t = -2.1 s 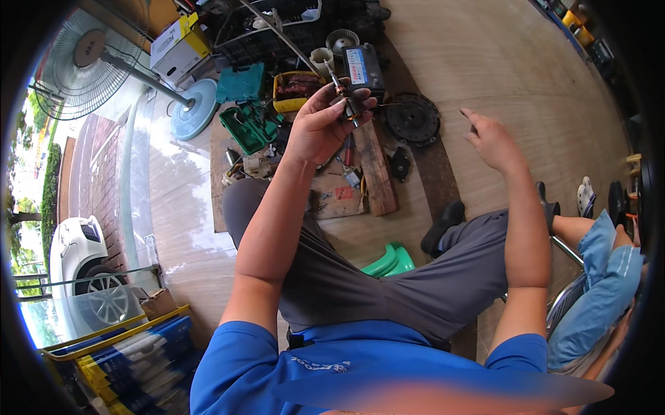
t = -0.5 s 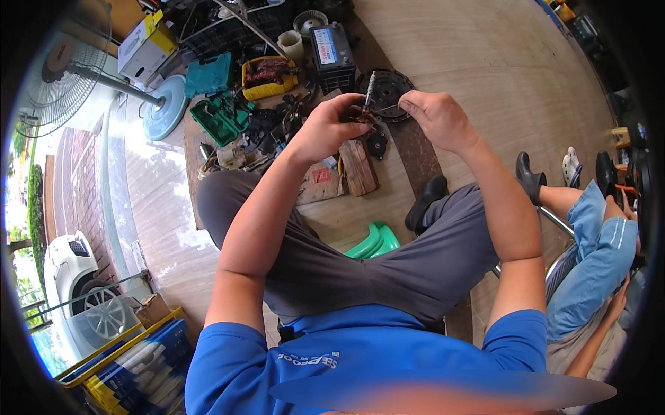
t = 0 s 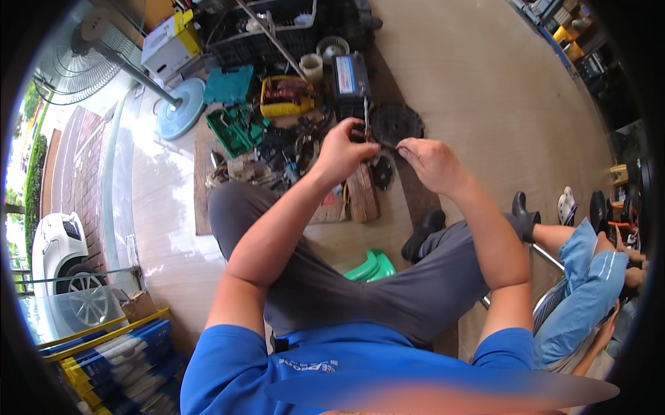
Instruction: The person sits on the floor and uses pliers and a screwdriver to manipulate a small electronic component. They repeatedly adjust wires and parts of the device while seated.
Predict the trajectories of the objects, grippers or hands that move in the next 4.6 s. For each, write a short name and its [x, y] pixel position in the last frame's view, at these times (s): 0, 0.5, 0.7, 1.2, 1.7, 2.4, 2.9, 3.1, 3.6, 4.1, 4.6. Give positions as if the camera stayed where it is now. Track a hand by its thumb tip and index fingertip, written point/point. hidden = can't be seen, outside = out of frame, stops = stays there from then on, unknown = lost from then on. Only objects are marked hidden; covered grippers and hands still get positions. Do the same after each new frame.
small motor rotor with metal shaft: [367, 133] [381, 148] [385, 151] [385, 151] [383, 148] [384, 144] [388, 146] [384, 144] [390, 144] [389, 143] [385, 146]
left hand: [375, 148]/[371, 131] [385, 165]/[381, 144] [388, 168]/[387, 147] [388, 169]/[389, 146] [386, 163]/[386, 144] [388, 158]/[383, 141] [391, 155]/[392, 140] [391, 158]/[384, 139] [391, 156]/[395, 141] [391, 156]/[391, 138] [393, 161]/[385, 142]

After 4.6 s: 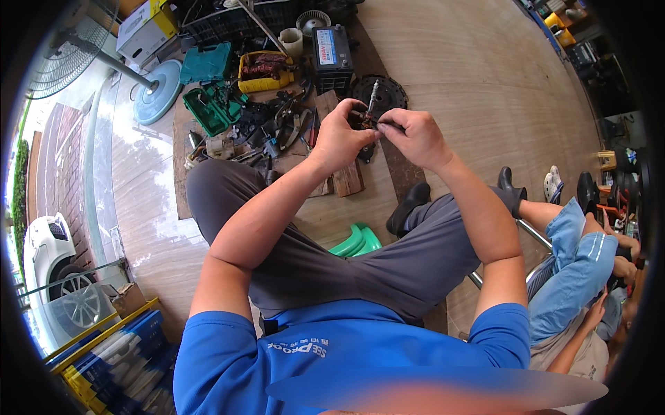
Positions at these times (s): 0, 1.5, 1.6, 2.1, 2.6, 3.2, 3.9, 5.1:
small motor rotor with metal shaft: [368, 116] [372, 112] [374, 111] [305, 109] [295, 169] hidden hidden [304, 156]
short piece of copper wire: [379, 123] [404, 100] [411, 100] [419, 98] [397, 103] [392, 102] hidden hidden
left hand: [377, 132]/[368, 112] [374, 122]/[375, 108] [375, 122]/[375, 107] [313, 118]/[307, 112] [304, 173]/[299, 176] [304, 126]/[302, 125] [344, 68]/[352, 72] [292, 53]/[303, 53]
right hand: [384, 126]/[383, 121] [406, 104]/[407, 101] [410, 102]/[412, 99] [417, 100]/[416, 96] [407, 108]/[405, 101] [394, 101]/[393, 96] [362, 85]/[358, 87] [334, 91]/[330, 89]

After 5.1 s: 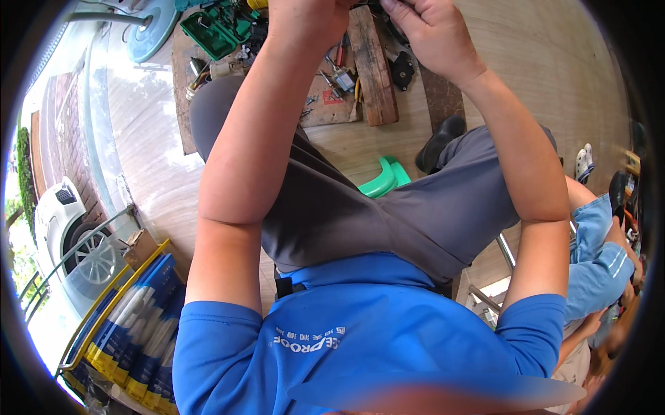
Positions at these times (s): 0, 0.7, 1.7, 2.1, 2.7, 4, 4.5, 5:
short piece of copper wire: hidden [395, 24] [411, 36] [406, 32] [406, 31] [396, 26] [396, 19] [396, 12]
small dark bundle of coiled wire: hidden outside [388, 13] [397, 23] [394, 41] [392, 16] [408, 52] [386, 13]
left hand: outside outside [392, 4]/[398, 17] [405, 7]/[410, 22] [404, 41]/[395, 40] outside/[404, 7] [411, 61]/[409, 58] [382, 4]/outside
right hand: [390, 1]/outside [401, 29]/[398, 25] [411, 42]/[413, 38] [407, 37]/[411, 35] [413, 28]/[420, 28] [405, 39]/[398, 36] [411, 41]/[415, 41] [403, 27]/[398, 24]

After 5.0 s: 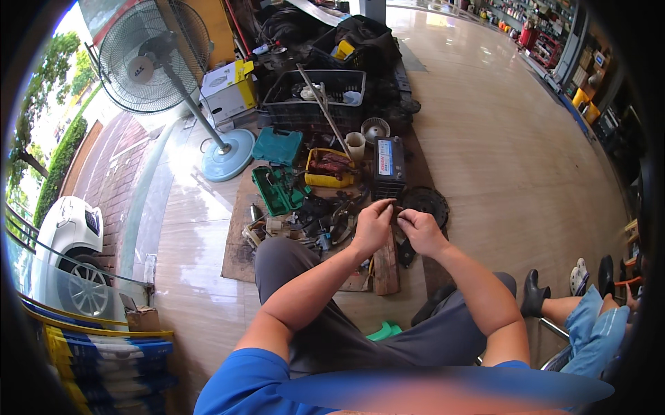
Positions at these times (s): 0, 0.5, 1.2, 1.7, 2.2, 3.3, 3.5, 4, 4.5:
short piece of copper wire: [397, 212] [390, 227] [404, 227] [396, 222] [399, 229] [393, 229] [392, 228] [398, 225] [404, 222]
small dark bundle of coiled wire: [392, 212] [389, 206] [401, 233] [389, 209] [396, 222] [389, 208] [388, 208] [406, 234] [400, 226]
left hand: [390, 206]/[396, 201] [384, 197]/[392, 193] [403, 237]/[402, 234] [383, 199]/[393, 196] [398, 210]/[406, 215] [382, 197]/[391, 195] [381, 196]/[391, 197] [409, 234]/[408, 241] [401, 226]/[400, 223]
right hand: [400, 221]/[397, 219] [392, 230]/[388, 227] [406, 227]/[408, 226] [397, 229]/[396, 228] [397, 236]/[395, 234] [393, 235]/[391, 232] [393, 235]/[391, 233] [407, 234]/[409, 233] [406, 225]/[408, 225]

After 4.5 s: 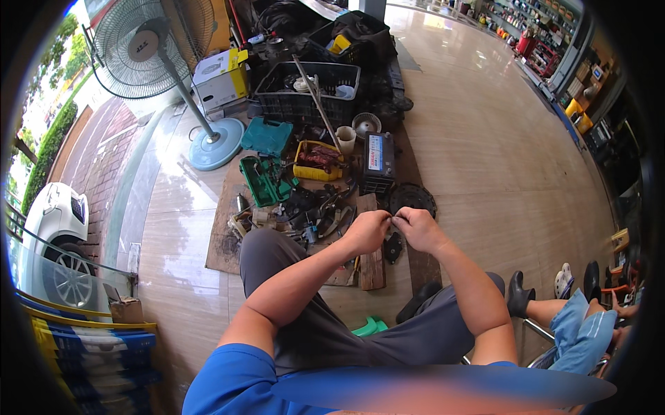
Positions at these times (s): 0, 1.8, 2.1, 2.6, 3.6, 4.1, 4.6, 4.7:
small dark bundle of coiled wire: [389, 221] [389, 213] [383, 206] [390, 213] [386, 210] [384, 204] [390, 211] [394, 213]
left hand: [389, 221]/[388, 218] [389, 212]/[389, 207] [379, 194]/[387, 191] [392, 204]/[401, 210] [385, 206]/[388, 202] [378, 192]/[387, 190] [391, 198]/[398, 204] [398, 207]/[403, 214]
right hand: [395, 220]/[397, 220] [396, 218]/[393, 218] [384, 229]/[378, 230] [387, 231]/[382, 231] [393, 221]/[392, 221] [388, 223]/[382, 221] [389, 229]/[386, 231] [393, 229]/[390, 232]

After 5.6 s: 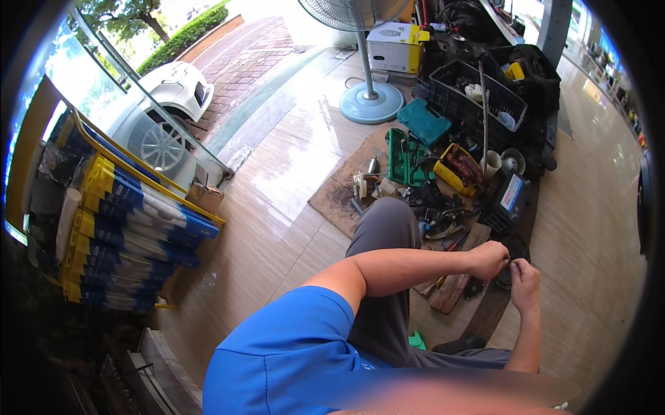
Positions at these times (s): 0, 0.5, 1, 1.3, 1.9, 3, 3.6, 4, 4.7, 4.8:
short piece of copper wire: [510, 261] [500, 263] [505, 265] [508, 266] [496, 264] [515, 265] [510, 259] [498, 252] [507, 262] [506, 261]
small dark bundle of coiled wire: [505, 264] [510, 248] [505, 262] [502, 270] [508, 243] [501, 259] [505, 247] [504, 232] [498, 266] [496, 266]
left hand: [504, 264]/[504, 262] [516, 233]/[522, 238] [500, 283]/[500, 282] [501, 273]/[499, 271] [510, 230]/[518, 234] [514, 232]/[513, 268] [507, 226]/[516, 243] [503, 216]/[513, 227] [506, 263]/[499, 273] [505, 261]/[500, 272]
right hand: [514, 265]/[514, 266] [499, 268]/[495, 267] [508, 273]/[507, 272] [511, 266]/[510, 268] [492, 268]/[489, 264] [520, 266]/[521, 265] [510, 263]/[510, 260] [499, 262]/[500, 257] [511, 269]/[513, 271] [511, 268]/[513, 270]

